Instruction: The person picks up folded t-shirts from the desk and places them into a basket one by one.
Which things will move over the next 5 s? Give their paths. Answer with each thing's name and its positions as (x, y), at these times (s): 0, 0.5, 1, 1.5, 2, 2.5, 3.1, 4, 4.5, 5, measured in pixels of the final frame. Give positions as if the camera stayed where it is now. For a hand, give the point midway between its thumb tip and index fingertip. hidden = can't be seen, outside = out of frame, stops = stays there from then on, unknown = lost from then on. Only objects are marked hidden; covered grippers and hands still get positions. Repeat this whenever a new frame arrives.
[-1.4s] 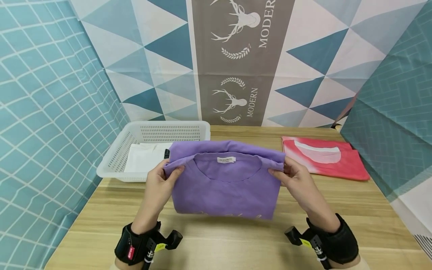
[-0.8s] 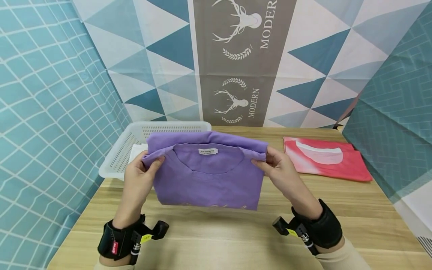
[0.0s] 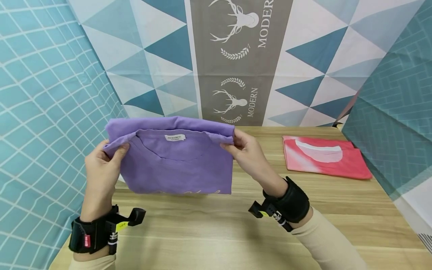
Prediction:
folded purple t-shirt: (175, 157) (161, 146) (153, 140) (149, 140) (152, 147) (153, 152) (159, 153) (166, 154) stops
left hand: (119, 143) (104, 130) (99, 121) (99, 124) (106, 134) (110, 143) (122, 146) (130, 164) (129, 169) (124, 167)
right hand: (217, 140) (203, 128) (193, 123) (185, 125) (184, 136) (184, 144) (184, 147) (179, 164) (182, 169) (183, 162)

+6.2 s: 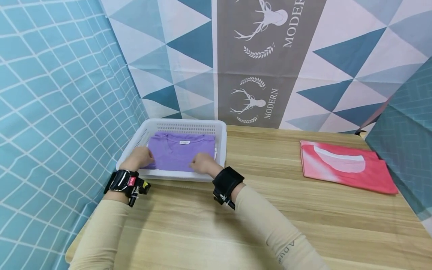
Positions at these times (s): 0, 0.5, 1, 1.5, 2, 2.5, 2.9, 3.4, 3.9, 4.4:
right hand: (189, 170) (180, 169) (176, 169) (182, 166) (201, 161) (246, 167) (280, 176) (336, 183) (374, 192) (396, 193)

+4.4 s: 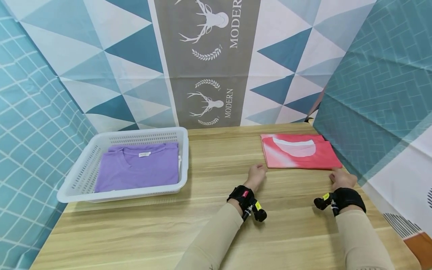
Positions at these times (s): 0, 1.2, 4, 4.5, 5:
folded pink and white t-shirt: (300, 151) (300, 151) (289, 178) (289, 178) (282, 186)
left hand: (262, 167) (267, 167) (254, 191) (252, 184) (245, 195)

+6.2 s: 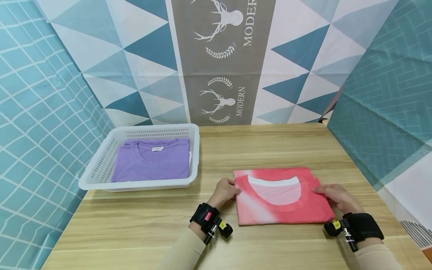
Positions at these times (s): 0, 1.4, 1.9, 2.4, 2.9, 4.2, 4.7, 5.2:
folded pink and white t-shirt: (280, 197) (243, 216) (243, 216) (243, 216) (243, 215) (243, 211) (237, 206) (227, 196)
left hand: (236, 190) (196, 208) (201, 201) (202, 200) (202, 199) (198, 199) (189, 191) (176, 181)
right hand: (312, 193) (286, 204) (272, 203) (272, 206) (273, 200) (277, 200) (274, 195) (265, 183)

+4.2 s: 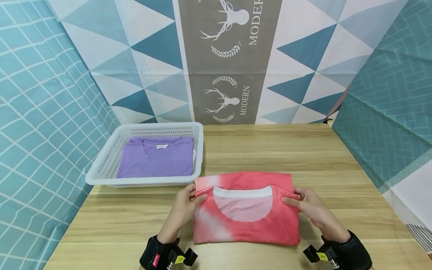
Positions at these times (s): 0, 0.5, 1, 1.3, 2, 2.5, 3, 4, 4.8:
folded pink and white t-shirt: (246, 209) (240, 204) (230, 194) (221, 187) (196, 170) (178, 159) (159, 151) (139, 148) (142, 153)
left hand: (201, 196) (193, 189) (180, 179) (170, 172) (142, 155) (121, 144) (102, 136) (82, 135) (91, 143)
right hand: (280, 199) (277, 194) (268, 182) (260, 175) (238, 161) (220, 147) (200, 141) (177, 140) (178, 148)

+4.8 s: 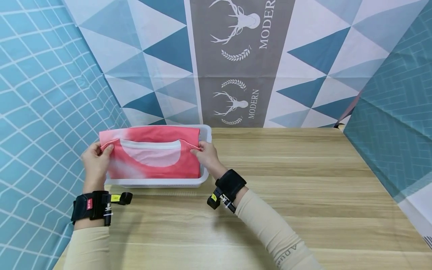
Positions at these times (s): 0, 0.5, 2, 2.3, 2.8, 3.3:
folded pink and white t-shirt: (152, 154) (156, 155) (162, 159) stops
left hand: (103, 144) (108, 149) (119, 150) (136, 157) (143, 177) (144, 162)
right hand: (187, 150) (188, 154) (183, 156) (176, 164) (169, 176) (173, 161)

